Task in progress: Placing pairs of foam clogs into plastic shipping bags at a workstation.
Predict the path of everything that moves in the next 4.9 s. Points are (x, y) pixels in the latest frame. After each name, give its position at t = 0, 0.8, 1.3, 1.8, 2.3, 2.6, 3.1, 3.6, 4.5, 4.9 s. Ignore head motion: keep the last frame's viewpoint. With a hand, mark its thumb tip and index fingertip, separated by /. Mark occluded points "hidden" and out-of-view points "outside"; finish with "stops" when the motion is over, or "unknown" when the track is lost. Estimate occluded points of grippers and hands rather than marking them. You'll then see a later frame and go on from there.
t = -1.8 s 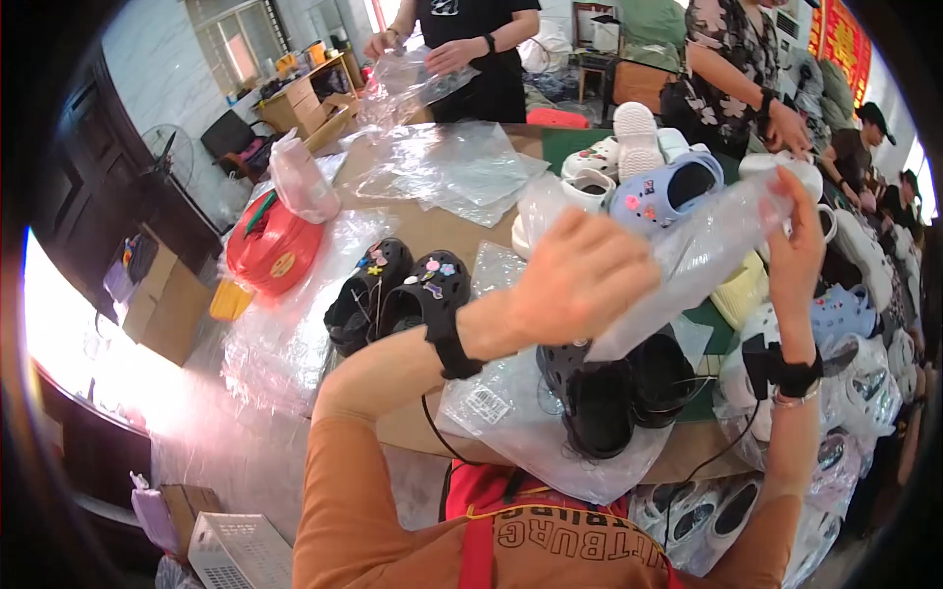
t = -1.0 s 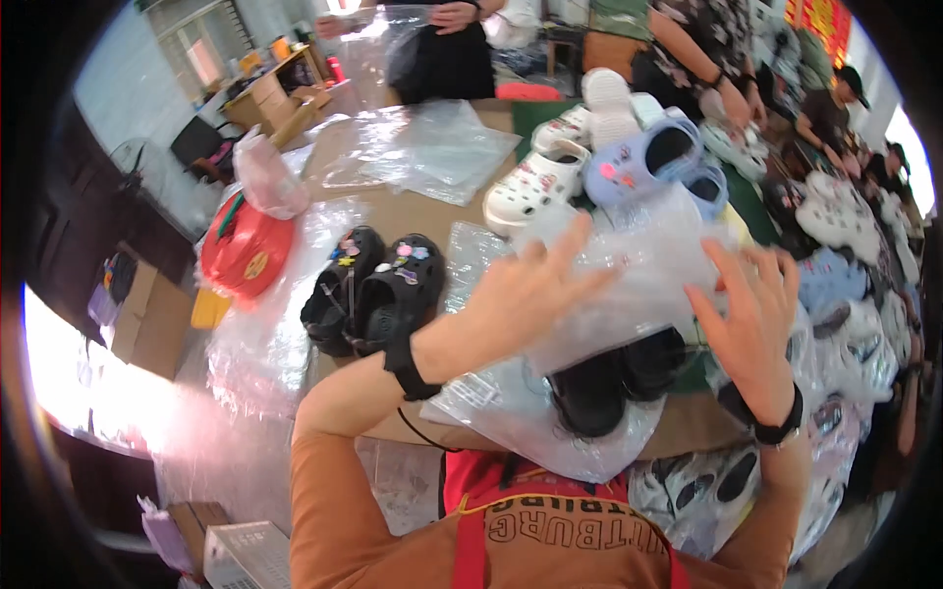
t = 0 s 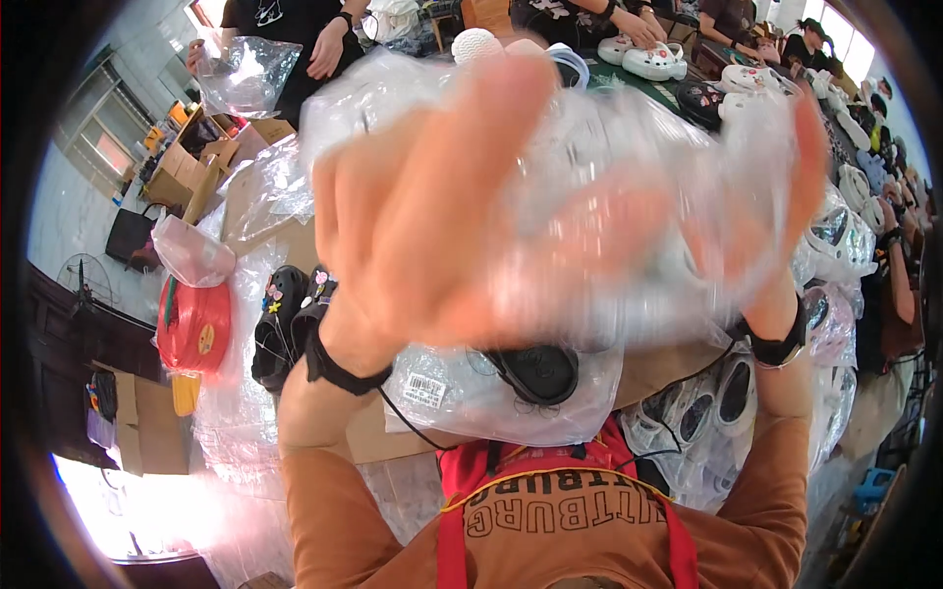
frosted plastic zip bag: (589, 206) (578, 159) (569, 162) (545, 195) (563, 193) (573, 182) (556, 163) (534, 178) (585, 212) (580, 224)
pair of black clogs with orange star charm: (533, 368) (533, 368) (541, 310) (506, 345) (477, 323) (493, 317) (429, 310) (557, 361) (494, 314) (508, 329)
left hand: (516, 166)/(592, 141) (545, 295)/(584, 267) (540, 361)/(506, 338) (463, 324)/(464, 324) (455, 323)/(431, 292) (480, 315)/(451, 305) (395, 357)/(388, 321) (489, 371)/(504, 335) (495, 333)/(472, 318) (517, 351)/(495, 328)
right hand: (689, 165)/(674, 143) (678, 215)/(682, 187) (604, 270)/(605, 232) (556, 313)/(547, 296) (584, 274)/(573, 251) (628, 244)/(624, 200) (644, 227)/(628, 181) (624, 265)/(606, 207) (571, 356)/(543, 301) (576, 329)/(542, 275)

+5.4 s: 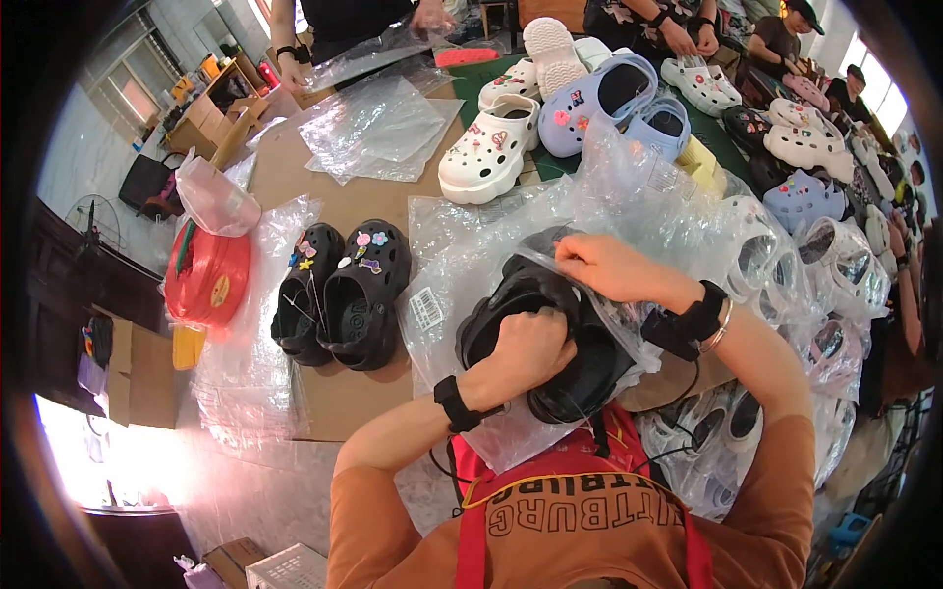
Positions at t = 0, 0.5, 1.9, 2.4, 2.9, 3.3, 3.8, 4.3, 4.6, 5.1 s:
frosted plastic zip bag: (631, 228) (619, 209) (541, 223) (540, 230) (534, 204) (529, 165) (525, 132) (525, 281) (465, 243) (625, 157)
pair of black clogs with orange star charm: (545, 324) (565, 306) (537, 267) (532, 271) (523, 271) (529, 186) (516, 157) (513, 273) (427, 244) (644, 163)
left hand: (573, 342)/(549, 329) (560, 328)/(551, 315) (534, 295)/(512, 264) (453, 321)/(435, 282) (438, 271)/(438, 262) (363, 55)/(390, 34) (329, 33)/(356, 12) (424, 213)/(383, 129) (564, 280)/(488, 153) (475, 170)/(450, 172)
right hand: (570, 263)/(565, 258) (562, 351)/(539, 334) (602, 346)/(602, 331) (593, 343)/(596, 326) (605, 307)/(606, 299) (760, 108)/(740, 86) (747, 60)/(729, 46) (640, 208)/(624, 199) (588, 146)/(570, 147) (644, 109)/(614, 96)

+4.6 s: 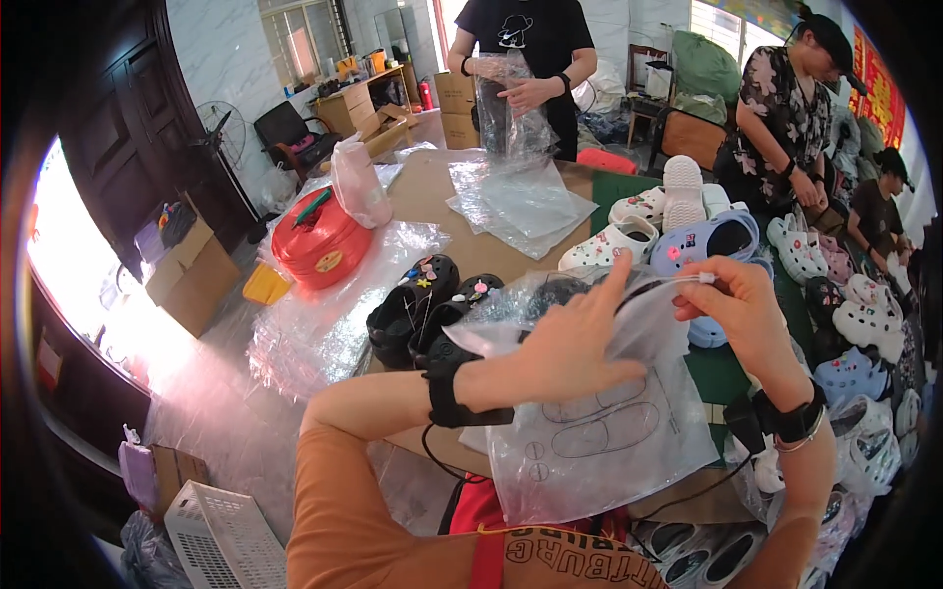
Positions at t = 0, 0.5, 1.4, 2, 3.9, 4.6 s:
frosted plastic zip bag: (597, 317) (641, 297) (512, 159) (455, 120) (481, 195) (481, 195)
pair of black clogs with orange star charm: (582, 306) (654, 303) (508, 166) (457, 126) (471, 195) (471, 195)
frosted plastic zip bag: (601, 420) (601, 420) (601, 420) (601, 420) (634, 379) (647, 388)
left hand: (636, 375)/(620, 263) (602, 271)/(582, 264) (484, 80)/(463, 91) (441, 78)/(429, 83) (511, 461)/(538, 443) (569, 468)/(577, 459)
right hand: (689, 284)/(677, 279) (733, 268)/(717, 252) (655, 474)/(666, 449) (660, 482)/(673, 458) (694, 406)/(700, 383) (639, 504)/(632, 491)

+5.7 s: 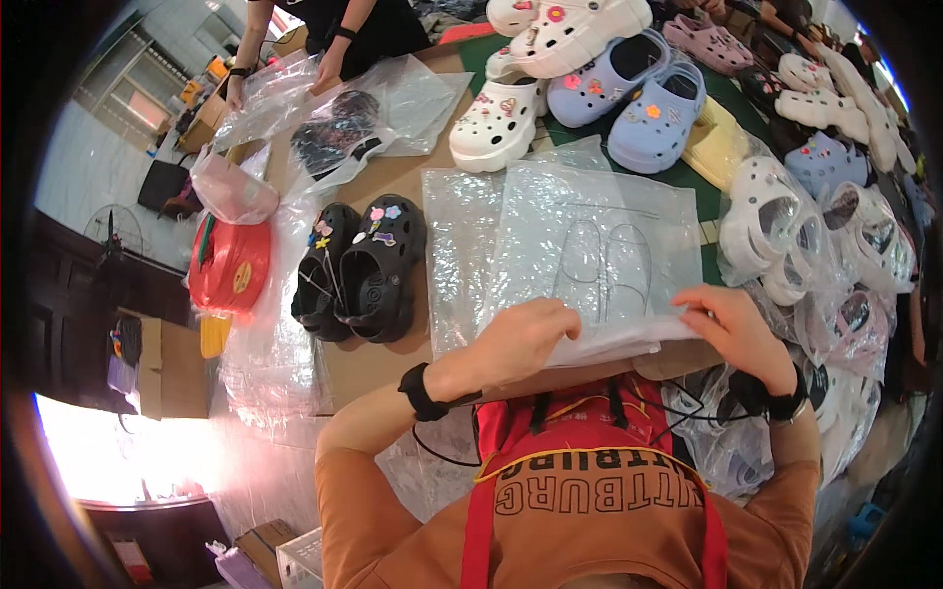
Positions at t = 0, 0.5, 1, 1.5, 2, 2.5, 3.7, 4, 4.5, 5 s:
frosted plastic zip bag: (597, 262) (583, 264) (595, 267) (613, 270) (593, 269) (514, 212) (583, 213) (578, 205) (577, 208) (587, 207)
left hand: (561, 335)/(571, 324) (584, 364)/(604, 334) (600, 380)/(628, 361) (554, 364)/(578, 344) (506, 336)/(545, 299) (433, 336)/(446, 306) (232, 230)/(215, 229) (260, 242)/(230, 237) (261, 246)/(228, 238) (254, 254)/(227, 233)
right hand: (689, 316)/(683, 307) (658, 358)/(660, 337) (666, 379)/(660, 358) (691, 380)/(673, 372) (690, 342)/(681, 302) (661, 273)/(626, 234) (666, 309)/(662, 283) (664, 301)/(655, 272) (665, 304)/(658, 275) (669, 311)/(664, 283)

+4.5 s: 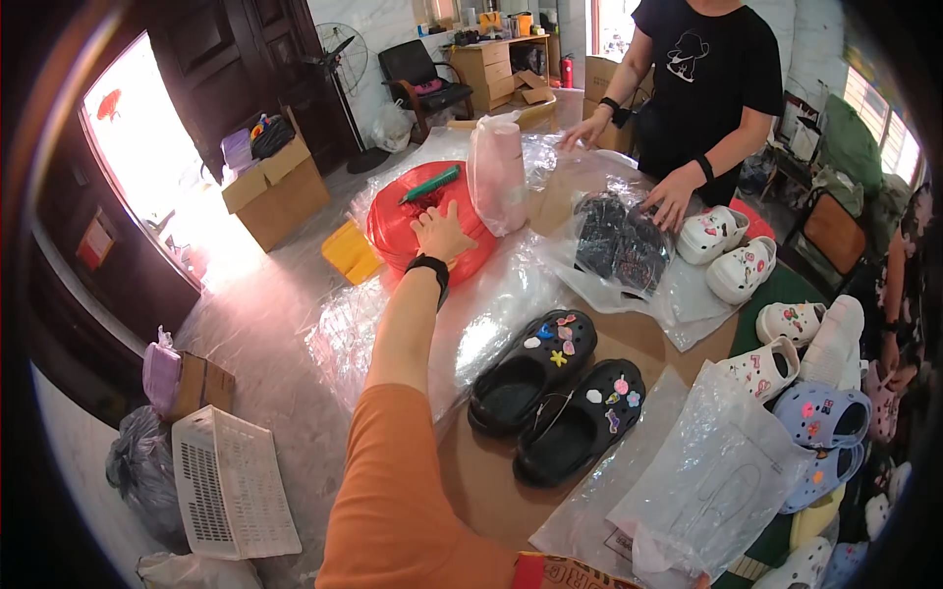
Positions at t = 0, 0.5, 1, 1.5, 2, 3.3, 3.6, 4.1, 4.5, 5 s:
frosted plastic zip bag: (710, 474) (714, 475) (714, 472) (717, 472) (717, 472) (707, 483) (718, 488) (712, 491) (712, 493) (729, 492)
pair of black clogs with yellow star and blue flower charms: (557, 398) (557, 398) (557, 398) (557, 398) (557, 398) (552, 395) (558, 393) (548, 386) (547, 363) outside
left hand: (475, 248)/(451, 204) (462, 246)/(457, 202) (451, 259)/(447, 219) (454, 259)/(441, 216) (451, 259)/(446, 216) (545, 412)/(536, 357) (557, 402)/(542, 361) (545, 395)/(523, 373) (511, 381)/(522, 352) (598, 580)/(632, 563)
right hand: outside/(708, 574) outside/(702, 577) outside/(702, 576) (687, 588)/(707, 569) outside/(707, 571) outside/(709, 570) outside/(719, 575) outside/(719, 568) (695, 572)/(728, 543) (696, 582)/(732, 552)

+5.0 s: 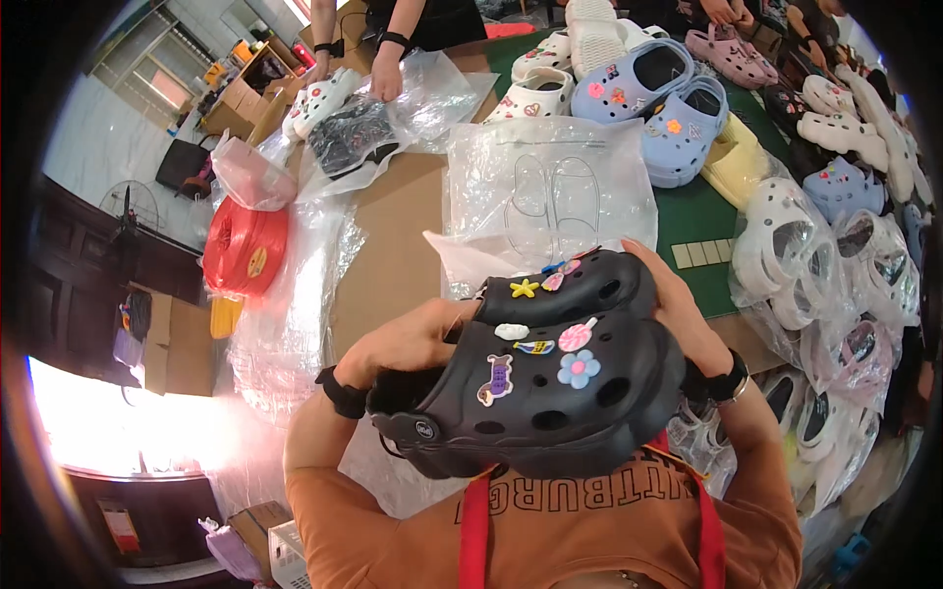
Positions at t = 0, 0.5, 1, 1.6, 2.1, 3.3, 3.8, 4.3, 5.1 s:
frosted plastic zip bag: (553, 199) (575, 186) (624, 212) (616, 210) (610, 217) (590, 236) (606, 228) (532, 82) (506, 295)
pair of black clogs with yellow star and blue flower charms: (530, 365) (501, 305) (532, 287) (529, 294) (528, 297) (594, 174) (612, 186) (540, 113) (512, 277)
left hand: (481, 358)/(505, 322) (482, 314)/(455, 301) (520, 302)/(503, 284) (451, 250)/(451, 218) (463, 258)/(470, 251) (466, 153)/(469, 162) (451, 150)/(454, 155) (257, 12)/(271, 8) (473, 383)/(458, 338)
right hand: (636, 300)/(627, 243) (627, 299)/(604, 257) (582, 361)/(549, 332) (598, 364)/(569, 324) (590, 359)/(603, 338) (714, 187)/(719, 208) (750, 166)/(757, 179) outside (610, 365)/(605, 379)

